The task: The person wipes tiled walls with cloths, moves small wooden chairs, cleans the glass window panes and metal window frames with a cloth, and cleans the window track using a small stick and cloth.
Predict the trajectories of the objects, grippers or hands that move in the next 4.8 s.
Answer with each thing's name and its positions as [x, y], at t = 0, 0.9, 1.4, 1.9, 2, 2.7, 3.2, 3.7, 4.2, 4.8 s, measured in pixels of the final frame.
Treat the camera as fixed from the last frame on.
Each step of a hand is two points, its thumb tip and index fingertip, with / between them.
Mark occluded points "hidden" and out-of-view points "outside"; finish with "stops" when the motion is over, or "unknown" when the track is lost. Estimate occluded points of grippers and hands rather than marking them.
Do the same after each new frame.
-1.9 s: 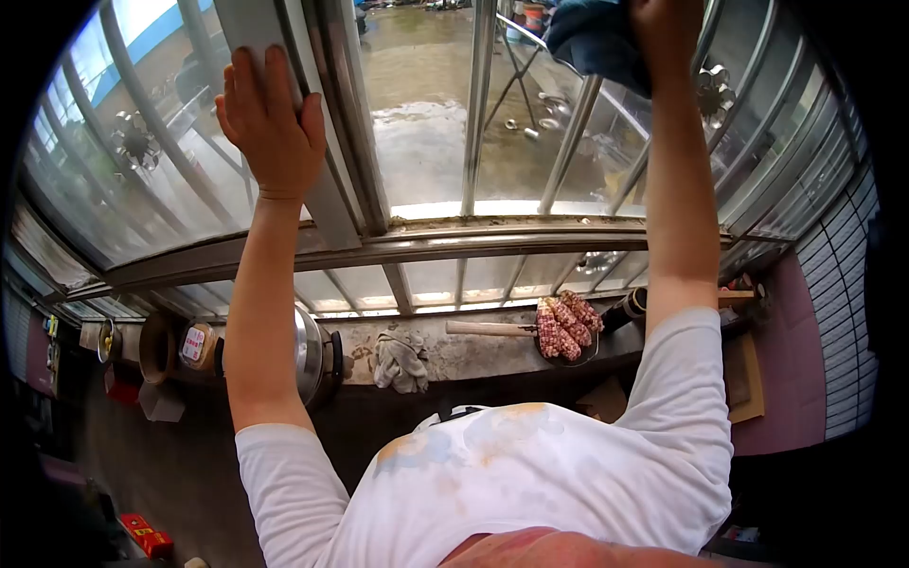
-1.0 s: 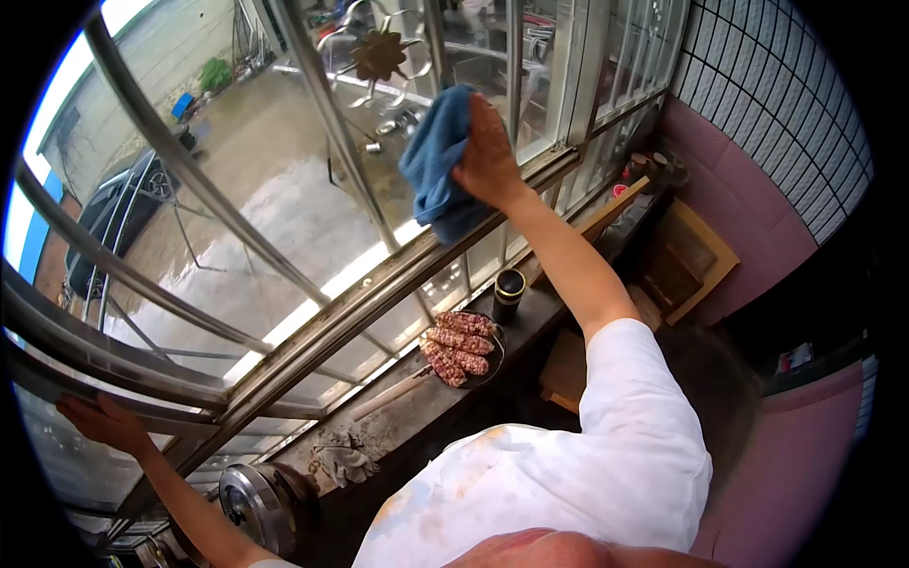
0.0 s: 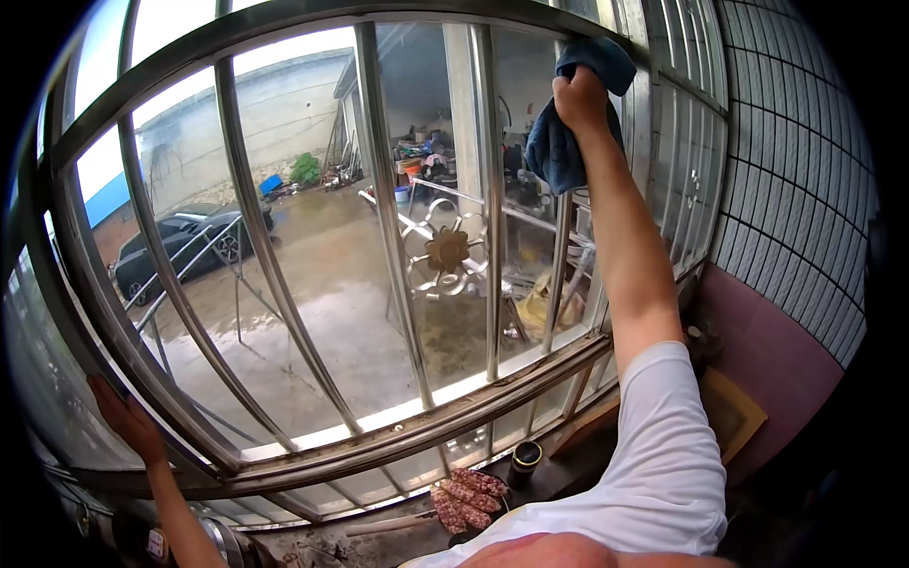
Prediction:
blue cloth: [568, 121] [221, 229] [600, 103] [622, 84] [610, 77] [461, 37] [270, 61] [159, 123] [144, 125] [166, 266]
left hand: [122, 394]/[96, 376] [125, 399]/[98, 378] [122, 397]/[98, 378] [123, 399]/[99, 380] [123, 398]/[99, 380] [125, 399]/[99, 378] [135, 402]/[108, 380] [139, 404]/[114, 381] [140, 404]/[117, 381] [157, 443]/[129, 416]
right hand: [564, 79]/[572, 72] [209, 227]/[181, 230] [618, 54]/[621, 42] [607, 23]/[605, 17] [599, 15]/[593, 8] outside outside [109, 58]/[116, 57] [95, 77]/[100, 76] [115, 191]/[120, 188]

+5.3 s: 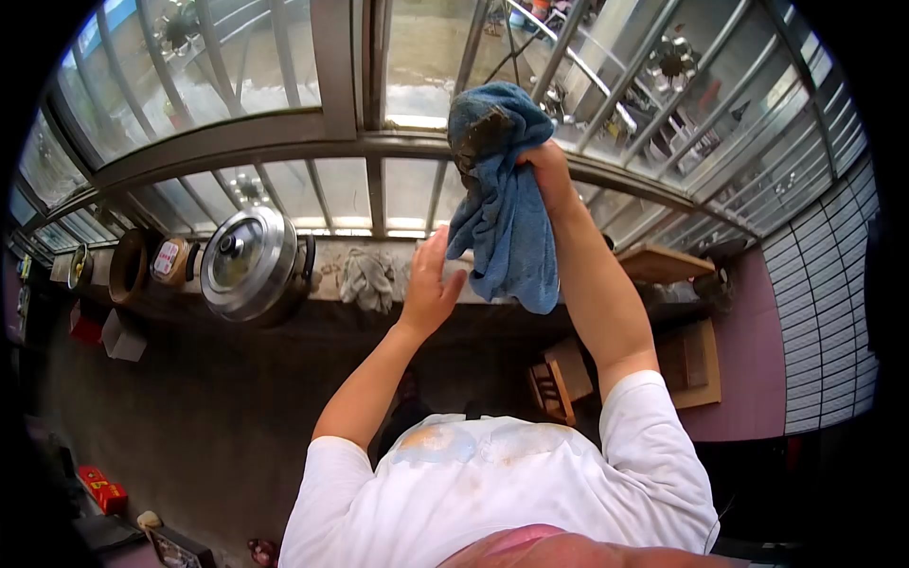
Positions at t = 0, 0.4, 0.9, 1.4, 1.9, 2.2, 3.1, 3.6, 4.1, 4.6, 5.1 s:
blue cloth: [503, 192] [529, 329] [466, 318] [601, 235] [690, 193] [687, 191] [644, 177] [582, 157] [558, 147] [542, 142] [456, 132]
left hand: [462, 272]/[452, 230] [510, 367]/[521, 335] [452, 299]/[470, 293] [593, 248]/[611, 223] [696, 218]/[703, 217] [685, 214]/[691, 214] [647, 200]/[654, 195] [587, 177]/[593, 175] [561, 170]/[574, 165] [522, 177]/[549, 151] [444, 253]/[454, 235]
right hand: [515, 155]/[494, 123] [548, 299]/[542, 264] [483, 333]/[472, 318] [591, 353]/[594, 331] [656, 384]/[659, 373] [663, 366]/[663, 356] [643, 337]/[640, 327] [612, 327]/[607, 315] [585, 304]/[585, 284] [530, 169]/[542, 129] [461, 159]/[455, 121]

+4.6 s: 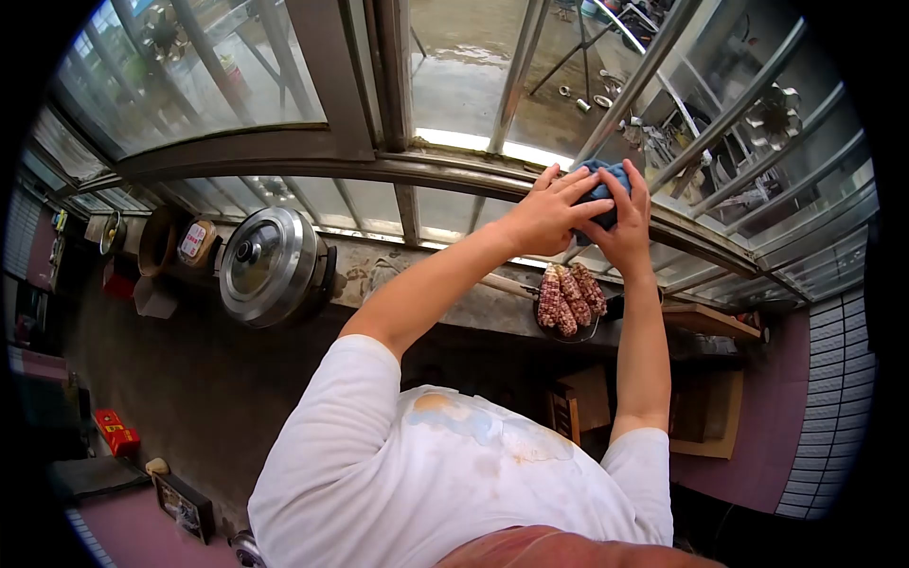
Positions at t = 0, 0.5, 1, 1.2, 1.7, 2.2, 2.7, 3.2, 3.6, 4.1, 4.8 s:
blue cloth: [602, 190] [496, 167] [409, 153] [400, 148] [500, 177] [499, 177] [498, 176] [499, 173] [528, 180] [660, 224] [664, 218]
left hand: [570, 229]/[608, 206] [464, 307]/[478, 291] [353, 322]/[356, 308] [355, 325]/[359, 312] [322, 309]/[325, 297] [257, 251]/[243, 235] [257, 249]/[250, 238] [258, 251]/[250, 238] [262, 244]/[248, 232] [243, 237]/[243, 223] [384, 188]/[397, 176]
right hand: [581, 221]/[604, 174] [499, 198]/[494, 156] [424, 182]/[399, 156] [405, 185]/[378, 169] [514, 196]/[501, 173] [513, 198]/[501, 173] [513, 198]/[501, 173] [510, 198]/[501, 173] [541, 206]/[537, 181] [657, 226]/[667, 210] [675, 232]/[679, 215]

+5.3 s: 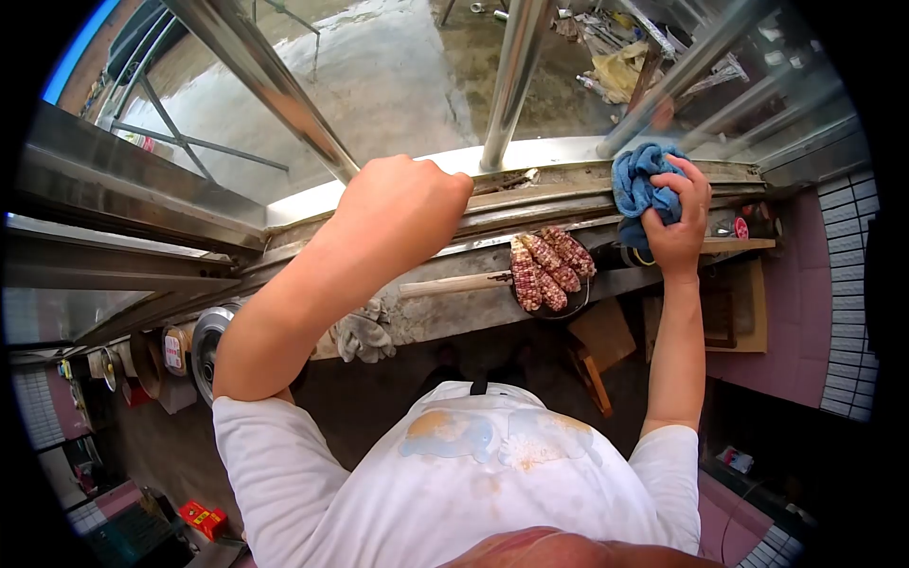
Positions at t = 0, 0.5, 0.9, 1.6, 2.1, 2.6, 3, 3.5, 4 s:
blue cloth: [643, 189] [643, 189] [644, 186] [644, 190] [643, 198] [571, 209] [495, 238] [399, 252] [327, 252]
small thin stick: [486, 176] [488, 178] [495, 179] [497, 180] [471, 198] [407, 348] [395, 364] [357, 395] [330, 401]
left hand: [433, 205]/[435, 202] [432, 198]/[428, 202] [430, 205]/[427, 208] [435, 195]/[432, 199] [415, 245]/[416, 238] [408, 376]/[411, 377] [395, 388]/[402, 387] [363, 415]/[371, 412] [339, 421]/[345, 418]
right hand: [655, 201]/[660, 181] [654, 202]/[661, 184] [654, 202]/[661, 183] [653, 202]/[662, 185] [653, 197]/[660, 175] [573, 199]/[569, 174] [493, 214]/[483, 189] [407, 220]/[390, 188] [329, 231]/[307, 196]

